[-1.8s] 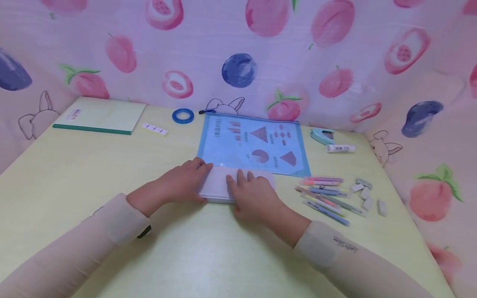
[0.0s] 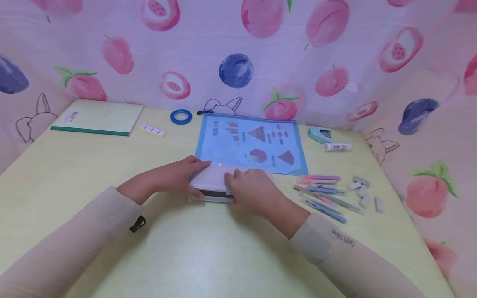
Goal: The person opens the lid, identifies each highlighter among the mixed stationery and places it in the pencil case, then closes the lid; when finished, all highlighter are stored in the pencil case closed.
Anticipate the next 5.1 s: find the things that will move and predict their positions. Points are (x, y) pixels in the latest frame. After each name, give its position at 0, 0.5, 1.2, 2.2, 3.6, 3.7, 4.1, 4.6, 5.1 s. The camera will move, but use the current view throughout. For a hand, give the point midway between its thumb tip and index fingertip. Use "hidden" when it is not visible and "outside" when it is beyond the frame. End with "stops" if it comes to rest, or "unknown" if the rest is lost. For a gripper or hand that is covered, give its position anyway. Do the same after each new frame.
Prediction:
white plastic pencil case: (232, 183) (230, 181) (232, 176) (232, 168) stops
blue highlighter with clear cap: (325, 212) (325, 212) (325, 212) (325, 212) (325, 212) (325, 212) (317, 205) (278, 183) (240, 173)
left hand: (211, 178) (210, 168) (203, 169) stops
right hand: (230, 188) (235, 179) (242, 156) (248, 153) (327, 215) (327, 216) (323, 210) (283, 188) (252, 178)

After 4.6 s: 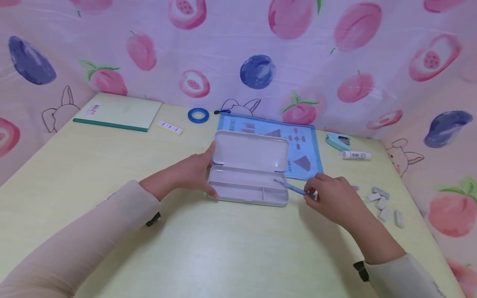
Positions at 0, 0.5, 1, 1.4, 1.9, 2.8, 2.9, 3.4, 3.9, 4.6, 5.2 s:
blue highlighter with clear cap: (295, 189) (257, 176) (238, 173) (233, 173) stops
yellow highlighter: (337, 212) (337, 212) (337, 212) (337, 212) (337, 212) (337, 212) (337, 212) (332, 209) (330, 209) (291, 183) (245, 178)
right hand: (301, 193) (269, 182) (250, 176) (245, 176) (246, 175) (316, 193) (324, 197) (337, 213) (335, 212) (296, 187) (258, 180)

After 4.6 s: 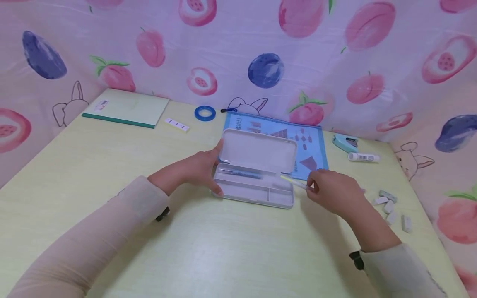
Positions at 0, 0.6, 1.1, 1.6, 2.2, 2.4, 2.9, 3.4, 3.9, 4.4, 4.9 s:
yellow highlighter: (299, 184) (252, 177) (239, 176) stops
tan and coral highlighter: (337, 205) (337, 205) (337, 205) (337, 205) (337, 205) (337, 205) (336, 206) (336, 206) (336, 208) (328, 203) (303, 190)
right hand: (303, 188) (264, 180) (248, 178) (247, 177) (262, 182) (273, 187) (312, 196) (334, 207) (335, 210) (330, 205) (305, 194)

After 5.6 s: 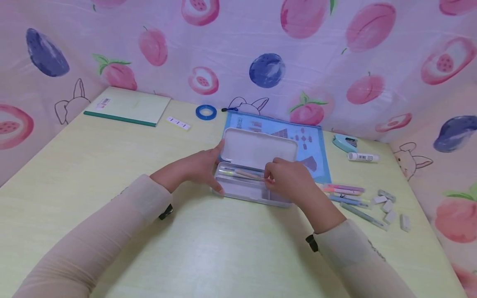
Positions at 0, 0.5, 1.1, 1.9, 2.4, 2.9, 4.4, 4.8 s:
tan and coral highlighter: (253, 175) (240, 175) stops
gray-green pen: (364, 215) (364, 215) (364, 215) (364, 215) (364, 215) (351, 207) (283, 179) (250, 178)
right hand: (264, 181) (250, 179) (248, 178) (255, 180) (289, 184) (335, 203) (284, 182) (264, 179)

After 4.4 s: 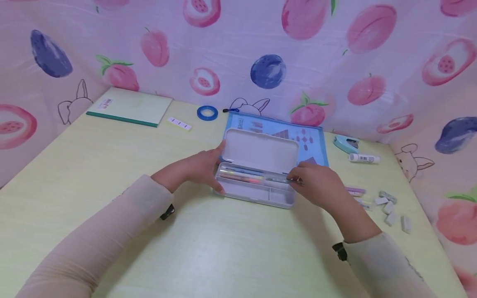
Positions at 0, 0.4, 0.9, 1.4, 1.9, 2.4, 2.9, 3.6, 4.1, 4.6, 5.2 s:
gray-green pen: (283, 180) (250, 178) (243, 178) stops
blue pen: (362, 204) (362, 204) (362, 204) (362, 204) (362, 204) (362, 204) (351, 204) (343, 204) (329, 194) (281, 175) (255, 171)
right hand: (285, 182) (264, 179) (249, 179) (245, 178) (267, 179) (295, 186) (324, 194) (342, 204) (327, 197) (284, 180) (264, 175)

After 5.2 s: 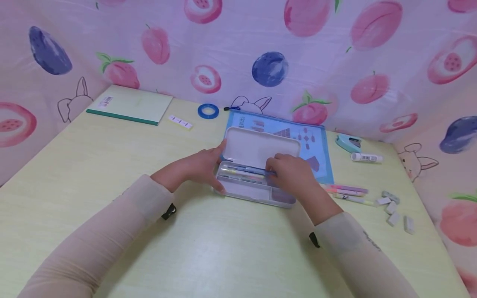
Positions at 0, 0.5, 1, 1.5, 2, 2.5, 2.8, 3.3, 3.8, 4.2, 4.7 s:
pale yellow and white pen: (354, 199) (354, 199) (354, 199) (349, 198) (345, 198) (345, 200) (331, 193) (291, 175) (264, 172) (262, 176) (266, 177)
right hand: (265, 174) (268, 175) (288, 175) (321, 187) (342, 198) (340, 201) (326, 192) (287, 176) (271, 177) (267, 177) (289, 176)

